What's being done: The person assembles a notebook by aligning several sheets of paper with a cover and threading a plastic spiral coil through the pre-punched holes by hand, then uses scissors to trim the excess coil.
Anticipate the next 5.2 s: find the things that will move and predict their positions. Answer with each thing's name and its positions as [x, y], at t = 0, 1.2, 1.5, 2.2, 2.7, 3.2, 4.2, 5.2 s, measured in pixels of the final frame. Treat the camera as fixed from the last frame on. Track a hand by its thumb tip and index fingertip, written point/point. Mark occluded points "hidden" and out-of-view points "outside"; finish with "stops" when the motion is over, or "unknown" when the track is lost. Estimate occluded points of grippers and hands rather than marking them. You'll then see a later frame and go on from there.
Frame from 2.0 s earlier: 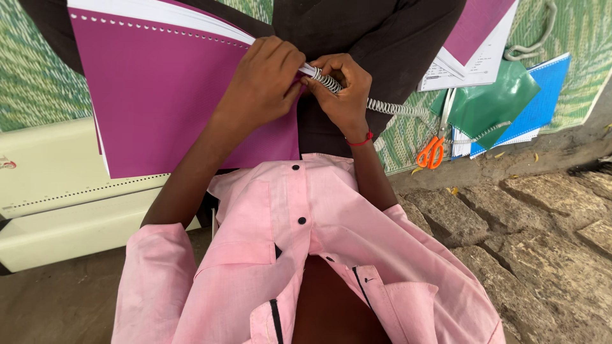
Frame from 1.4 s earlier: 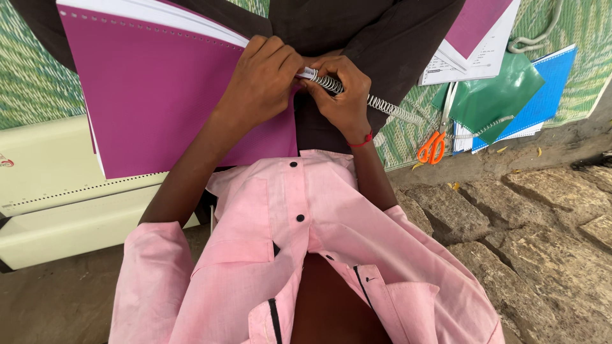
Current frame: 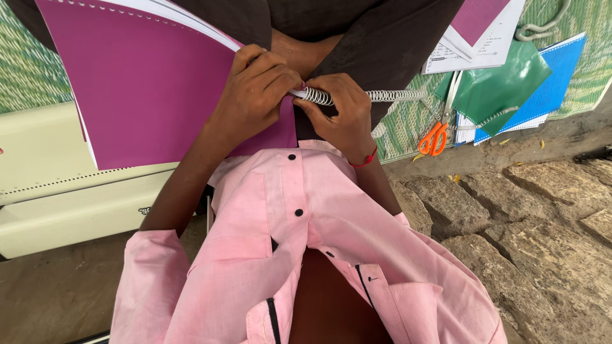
purple-covered stack of punched paper: [167, 81] [167, 85] [174, 82] [172, 77] [181, 82] [185, 76] [186, 73] [189, 78]
white spiral binding coil: [371, 96] [376, 98] [375, 91] [374, 90] [375, 90] [372, 50] [381, 48] [364, 41]
orange-handled scissors: [443, 120] [443, 120] [443, 120] [443, 120] [443, 120] [453, 122] [435, 108] [340, 44]
left hand: [293, 83]/[297, 85] [294, 68]/[301, 59] [297, 55]/[307, 44] [295, 37]/[302, 30] [293, 21]/[294, 24] [287, 12]/[290, 15] [305, 19]/[306, 16] [289, 20]/[299, 18]
right hand: [294, 100]/[312, 88] [310, 79]/[316, 63] [307, 60]/[318, 47] [307, 46]/[310, 34] [303, 37]/[307, 24] [453, 125]/[475, 128] [425, 115]/[430, 104] [334, 112]/[355, 44]

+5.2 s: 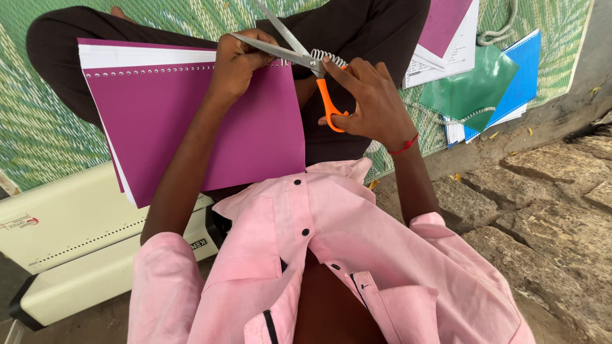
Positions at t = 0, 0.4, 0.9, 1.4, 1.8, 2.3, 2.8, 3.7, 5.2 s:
purple-covered stack of punched paper: [189, 118] [187, 121] [185, 123] [186, 123] [186, 124] [186, 123] [185, 120] [189, 119] [178, 128]
white spiral binding coil: [337, 60] [332, 67] [325, 88] [314, 83] [314, 84] [320, 89] [317, 100] [316, 119] hidden
orange-handled scissors: [314, 65] [312, 72] [302, 72] [298, 69] [301, 70] [301, 74] [296, 72] [298, 78] [292, 52]
left hand: [268, 55]/[277, 51] [268, 57]/[270, 52] [267, 56]/[244, 49] [273, 59]/[250, 52] [274, 58]/[254, 49] [274, 61]/[255, 51] [279, 62]/[253, 55] [280, 53]/[257, 48] [154, 31]/[122, 21]
right hand: [321, 125]/[326, 62] [325, 130]/[321, 66] [313, 123]/[309, 64] [321, 103]/[308, 61] [324, 104]/[312, 65] [321, 109]/[312, 67] [309, 111]/[306, 70] [294, 129]/[305, 79] [280, 106]/[303, 47]

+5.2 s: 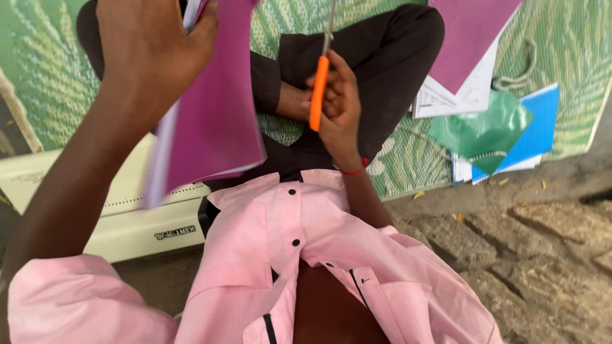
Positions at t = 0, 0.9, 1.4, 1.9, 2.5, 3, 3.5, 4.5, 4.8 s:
purple-covered stack of punched paper: [212, 100] [247, 105] [188, 111] [215, 156] [231, 158] [238, 159] [241, 158] [256, 162] [242, 162]
white spiral binding coil: hidden [262, 10] [203, 66] [178, 124] [200, 128] [211, 129] [214, 127] [239, 138] [220, 135]
orange-handled scissors: [325, 53] [281, 31] [254, 51] [268, 62] [273, 131] [273, 135] [285, 142] [287, 130] [370, 68]
left hand: [212, 11]/outside [262, 105]/[250, 49] [236, 119]/[179, 36] [216, 129]/[197, 117] [230, 127]/[212, 109] [240, 138]/[223, 108] [241, 138]/[225, 115] [258, 148]/[245, 124] [249, 151]/[236, 120]
right hand: [302, 104]/[333, 54] [256, 70]/outside [261, 131]/[275, 0] [262, 150]/[275, 62] [300, 206]/[289, 134] [296, 208]/[276, 118] [301, 194]/[285, 130] [311, 175]/[296, 123] [342, 116]/[380, 53]

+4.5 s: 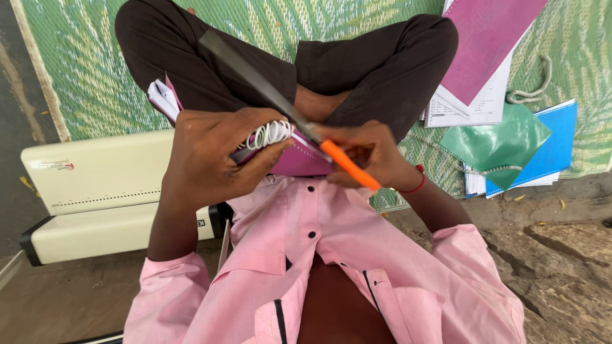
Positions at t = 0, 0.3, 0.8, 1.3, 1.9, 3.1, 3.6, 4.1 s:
purple-covered stack of punched paper: [282, 158] [270, 157] [255, 147] [262, 132] [268, 96] [250, 149] [240, 151] [238, 148]
white spiral binding coil: [268, 134] [251, 130] [235, 113] [222, 102] [317, 69] [335, 94] [346, 95] [344, 95]
orange-handled scissors: [311, 132] [394, 75] [447, 131] [425, 143] stops
left hand: [285, 145]/[275, 121] [277, 147]/[267, 117] [255, 135]/[245, 104] [242, 100]/[234, 89] [309, 94]/[274, 55] [248, 123]/[274, 103] [286, 106]/[291, 83] [307, 98]/[311, 79]
right hand: [330, 177]/[319, 125] [363, 122]/[404, 62] [420, 149]/[455, 132] [380, 119]/[402, 88] [329, 92]/[346, 75] [309, 98]/[312, 81] [322, 94]/[323, 82] [321, 93]/[320, 81]

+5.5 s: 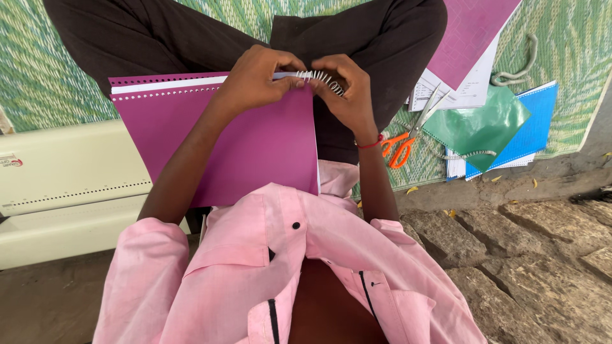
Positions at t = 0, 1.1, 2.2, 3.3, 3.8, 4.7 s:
left hand: [305, 86]/[303, 71] [301, 76]/[301, 67] [297, 81]/[298, 67] [307, 81]/[307, 59] [300, 83]/[304, 67] [312, 92]/[301, 69]

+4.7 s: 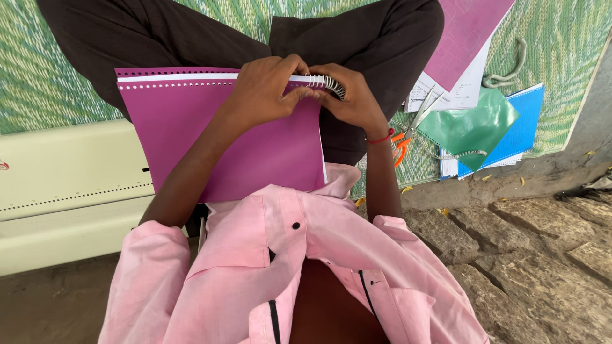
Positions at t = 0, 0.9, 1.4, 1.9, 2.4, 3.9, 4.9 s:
white spiral binding coil: [338, 89] [343, 95] [341, 92] [336, 85] [343, 81] [363, 112] [355, 113]
left hand: [310, 95]/[300, 73] [290, 88]/[306, 61] [298, 93]/[304, 72] [290, 88]/[287, 82] [296, 82]/[298, 72] [296, 95]/[308, 60] [306, 94]/[307, 89]

